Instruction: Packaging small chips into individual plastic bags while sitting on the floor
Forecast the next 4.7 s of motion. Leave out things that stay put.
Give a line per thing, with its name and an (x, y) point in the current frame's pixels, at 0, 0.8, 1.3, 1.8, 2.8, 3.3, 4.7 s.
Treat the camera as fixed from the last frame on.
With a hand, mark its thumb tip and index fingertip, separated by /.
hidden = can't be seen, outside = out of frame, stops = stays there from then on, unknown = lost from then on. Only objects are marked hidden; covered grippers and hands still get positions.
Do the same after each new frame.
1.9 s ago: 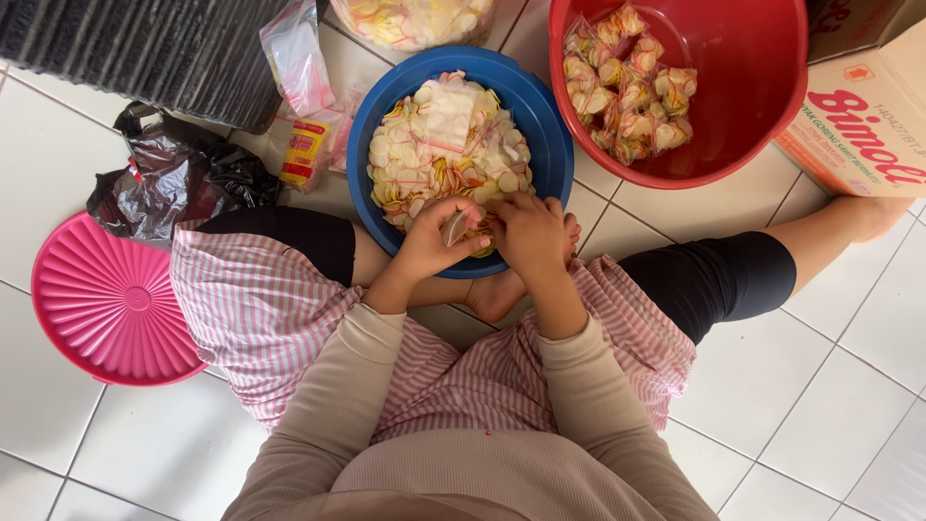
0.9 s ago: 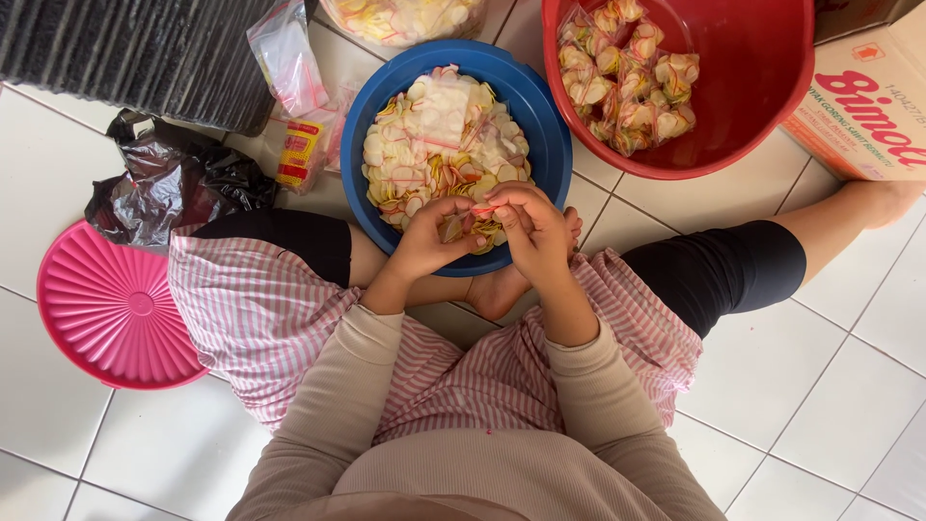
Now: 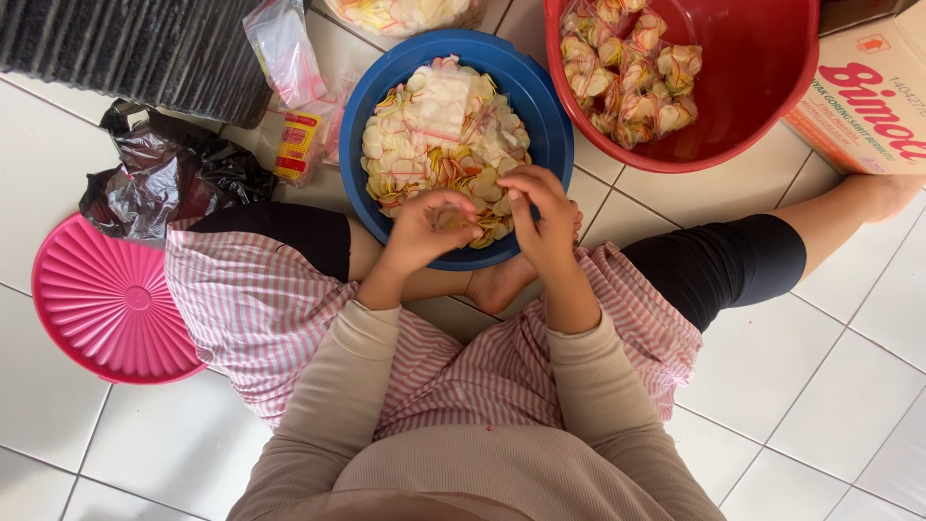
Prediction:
small clear plastic bag: (450, 220) (387, 177) (397, 183) (412, 201) (405, 198) (402, 206) (398, 207)
left hand: (484, 232)/(480, 212) (419, 171)/(412, 154) (429, 184)/(420, 154) (430, 198)/(432, 177) (425, 196)/(423, 179) (421, 200)/(423, 173) (427, 204)/(425, 193)
right hand: (516, 187)/(495, 180) (473, 226)/(475, 205) (466, 201)/(460, 193) (421, 196)/(421, 182) (422, 190)/(421, 175) (419, 198)/(388, 194) (407, 198)/(388, 197)

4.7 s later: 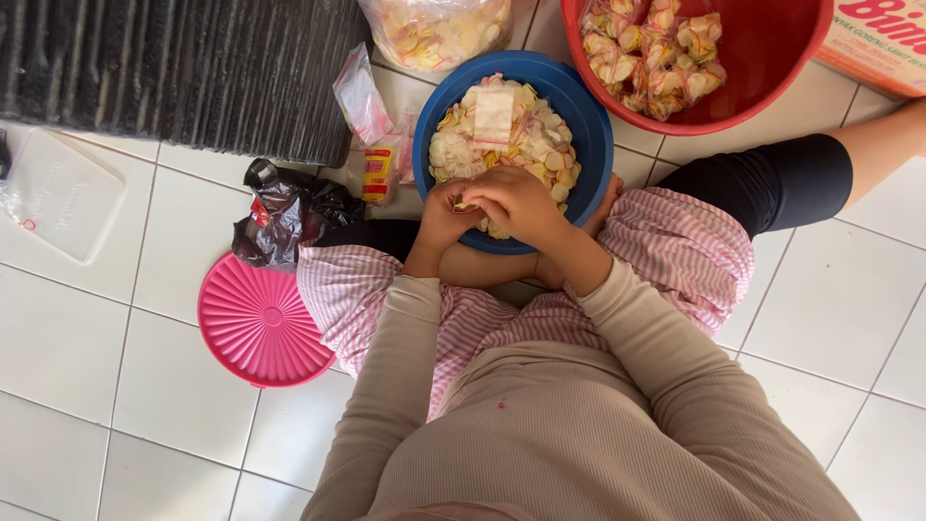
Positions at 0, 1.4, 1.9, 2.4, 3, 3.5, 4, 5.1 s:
small clear plastic bag: (466, 207) (463, 200) (461, 201) (434, 183) (464, 198) (471, 205) (471, 207) (469, 198)
left hand: (488, 201)/(485, 192) (481, 198)/(482, 196) (483, 201)/(484, 192) (441, 171)/(442, 168) (491, 207)/(485, 195) (496, 221)/(499, 206) (494, 219)/(498, 212) (497, 203)/(493, 188)
right hand: (475, 195)/(461, 197) (472, 197)/(469, 195) (457, 206)/(453, 198) (473, 220)/(468, 190) (496, 176)/(484, 166) (472, 202)/(472, 202) (469, 209)/(478, 207) (504, 202)/(501, 197)

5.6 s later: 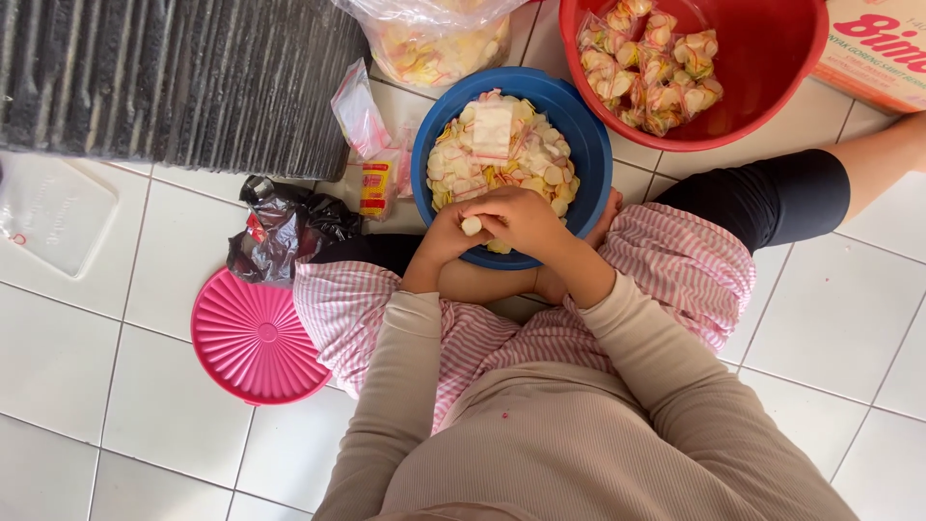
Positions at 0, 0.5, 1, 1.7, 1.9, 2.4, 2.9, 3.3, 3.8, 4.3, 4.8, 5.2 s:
small clear plastic bag: (470, 224) (472, 222) (477, 221) (492, 221) (498, 223) (492, 228) (499, 220) (507, 213) (695, 22) (687, 19) stops
small clear plastic bag: hidden hidden hidden hidden hidden hidden hidden hidden hidden hidden (512, 145) (497, 202)
left hand: (494, 230)/(495, 220) (487, 231)/(493, 220) (492, 234)/(497, 222) (493, 216)/(499, 194) (486, 211)/(493, 203) (487, 214)/(491, 211) (489, 210)/(489, 204) (490, 207)/(489, 194) (472, 186)/(478, 194) (477, 192)/(477, 197) (479, 198)/(484, 204) (489, 196)/(493, 188)
right hand: (480, 213)/(463, 208) (473, 222)/(466, 224) (476, 225)/(484, 219) (498, 217)/(507, 211) (503, 216)/(508, 217) (500, 229)/(503, 227) (513, 211)/(503, 201) (520, 203)/(514, 198) (712, 23)/(704, 16) (642, 80)/(629, 66) (536, 155)/(528, 145) (507, 206)/(514, 189)

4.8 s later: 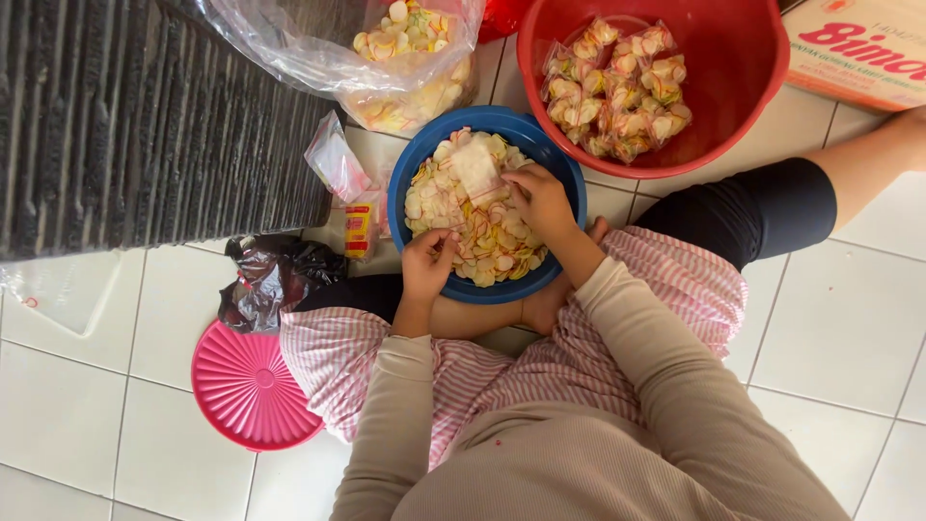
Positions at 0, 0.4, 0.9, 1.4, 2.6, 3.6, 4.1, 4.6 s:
small clear plastic bag: (485, 177) (468, 236) (460, 241) (471, 251) (467, 248) (465, 255) (468, 268) (471, 272)
left hand: (452, 232)/(458, 238) (458, 231)/(463, 223) (461, 236)/(447, 223) (466, 249)/(458, 268) (470, 254)/(462, 274) (475, 260)/(472, 236) (477, 270)/(472, 264) (491, 281)/(471, 279)
right hand: (510, 185)/(500, 175) (480, 239)/(486, 222) (482, 250)/(478, 248) (470, 258)/(473, 257) (484, 247)/(477, 254) (479, 254)/(491, 266) (475, 259)/(487, 269) (477, 273)/(491, 272)

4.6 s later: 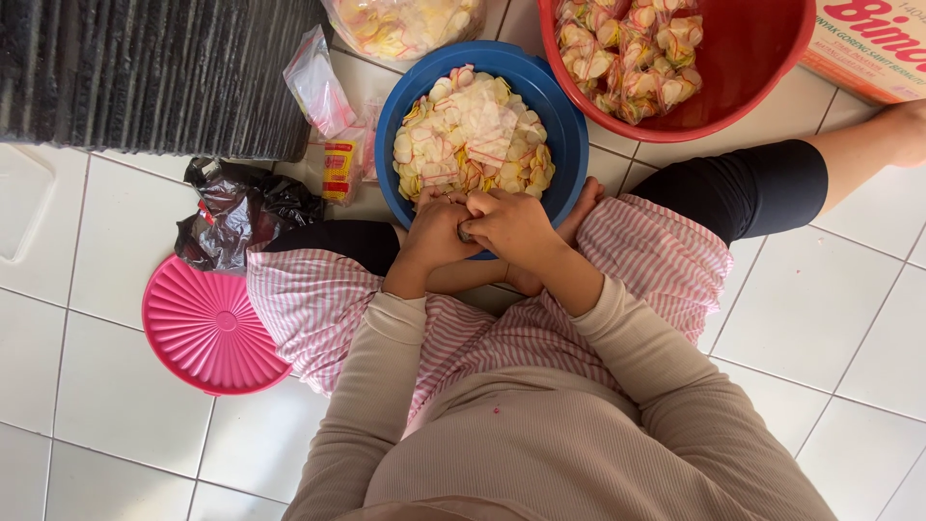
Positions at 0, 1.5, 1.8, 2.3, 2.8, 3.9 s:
left hand: (484, 241)/(463, 237) (483, 217)/(469, 218) (481, 224)/(473, 221) (480, 225)/(479, 220) (493, 254)/(494, 225) (495, 267)/(485, 248)
right hand: (470, 231)/(485, 232) (498, 202)/(495, 194) (476, 214)/(467, 218) (462, 222)/(447, 221) (459, 226)/(471, 230) (466, 238)/(460, 235)

